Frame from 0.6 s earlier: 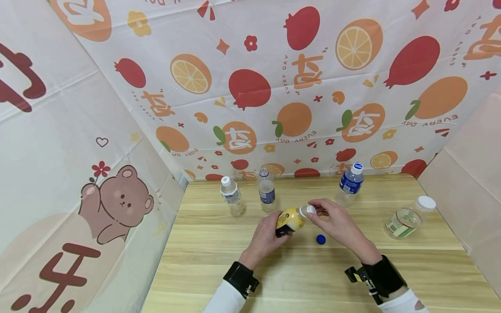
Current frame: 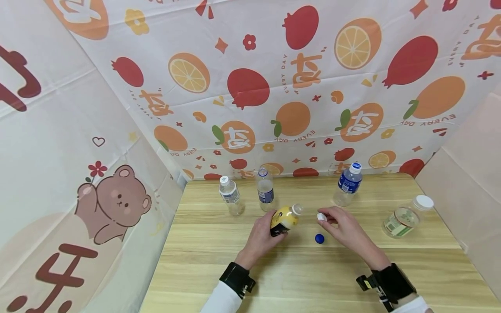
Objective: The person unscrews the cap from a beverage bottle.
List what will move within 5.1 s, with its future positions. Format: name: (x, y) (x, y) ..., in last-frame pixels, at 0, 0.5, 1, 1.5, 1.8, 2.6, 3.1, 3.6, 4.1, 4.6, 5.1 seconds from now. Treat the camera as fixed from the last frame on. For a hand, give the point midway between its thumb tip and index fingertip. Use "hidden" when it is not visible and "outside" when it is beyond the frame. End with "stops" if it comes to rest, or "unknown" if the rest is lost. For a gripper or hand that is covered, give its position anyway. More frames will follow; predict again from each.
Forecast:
yellow juice bottle with black label: (283, 220) (281, 220) (280, 220) (280, 220) (280, 220) (285, 220) (292, 219) (293, 219) (291, 217) (293, 208) (297, 195)
white juice bottle cap: (321, 217) (328, 229) (331, 236) (331, 239) (332, 239) hidden hidden hidden hidden (332, 240) (332, 240)
left hand: (281, 226) (279, 226) (278, 226) (278, 226) (279, 226) (283, 226) (290, 225) (292, 225) (290, 224) (278, 225) (268, 229)
right hand: (319, 220) (326, 231) (330, 240) (331, 243) (332, 244) (323, 226) (309, 214) (300, 216) (296, 215) (301, 202) (302, 186)

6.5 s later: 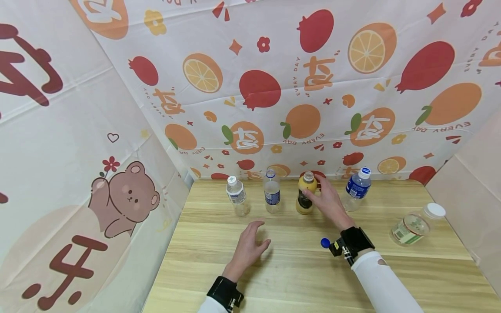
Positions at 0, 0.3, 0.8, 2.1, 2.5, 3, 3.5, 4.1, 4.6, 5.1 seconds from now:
clear water bottle with white label: (238, 197) (238, 197) (238, 197) (237, 195) (237, 193) (239, 195) (251, 207) (269, 217) (279, 222) (284, 226)
white water bottle cap: (232, 180) (232, 180) (232, 180) (232, 180) (232, 180) (235, 182) (252, 194) (282, 206) (295, 213) (301, 215)
left hand: (264, 235) (259, 231) (243, 219) (234, 196) (234, 193) (237, 197) (249, 210) (267, 222) (277, 228) (282, 231)
right hand: (309, 183) (313, 184) (321, 193) (332, 213) (333, 212) unknown

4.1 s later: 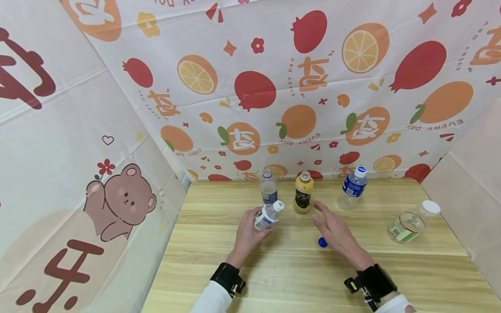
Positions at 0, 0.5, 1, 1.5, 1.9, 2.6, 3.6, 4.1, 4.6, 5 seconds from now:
clear water bottle with white label: (266, 217) (277, 222) (281, 226) (283, 229) stops
white water bottle cap: (279, 206) (292, 213) (298, 215) stops
left hand: (264, 222) (274, 228) (280, 231) (282, 233) stops
right hand: (315, 211) (300, 211) (296, 214) (297, 217) (298, 220) stops

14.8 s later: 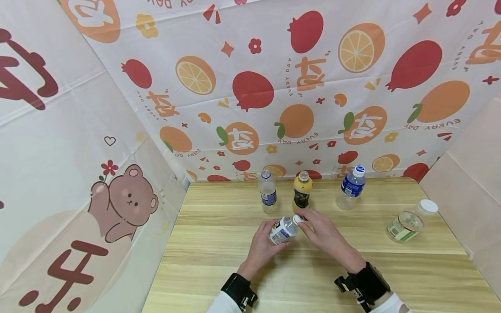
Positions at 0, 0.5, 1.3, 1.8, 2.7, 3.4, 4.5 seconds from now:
clear water bottle with white label: (283, 230) (284, 230) (284, 230) (283, 230) (283, 230) (275, 229) (272, 230)
white water bottle cap: (297, 219) (301, 217) (299, 217) (299, 218) (298, 218) (308, 222) (304, 239)
left hand: (283, 235) (284, 235) (283, 235) (283, 235) (282, 235) (275, 234) (272, 235)
right hand: (295, 220) (295, 219) (295, 219) (294, 216) (295, 220) (305, 225) (303, 243)

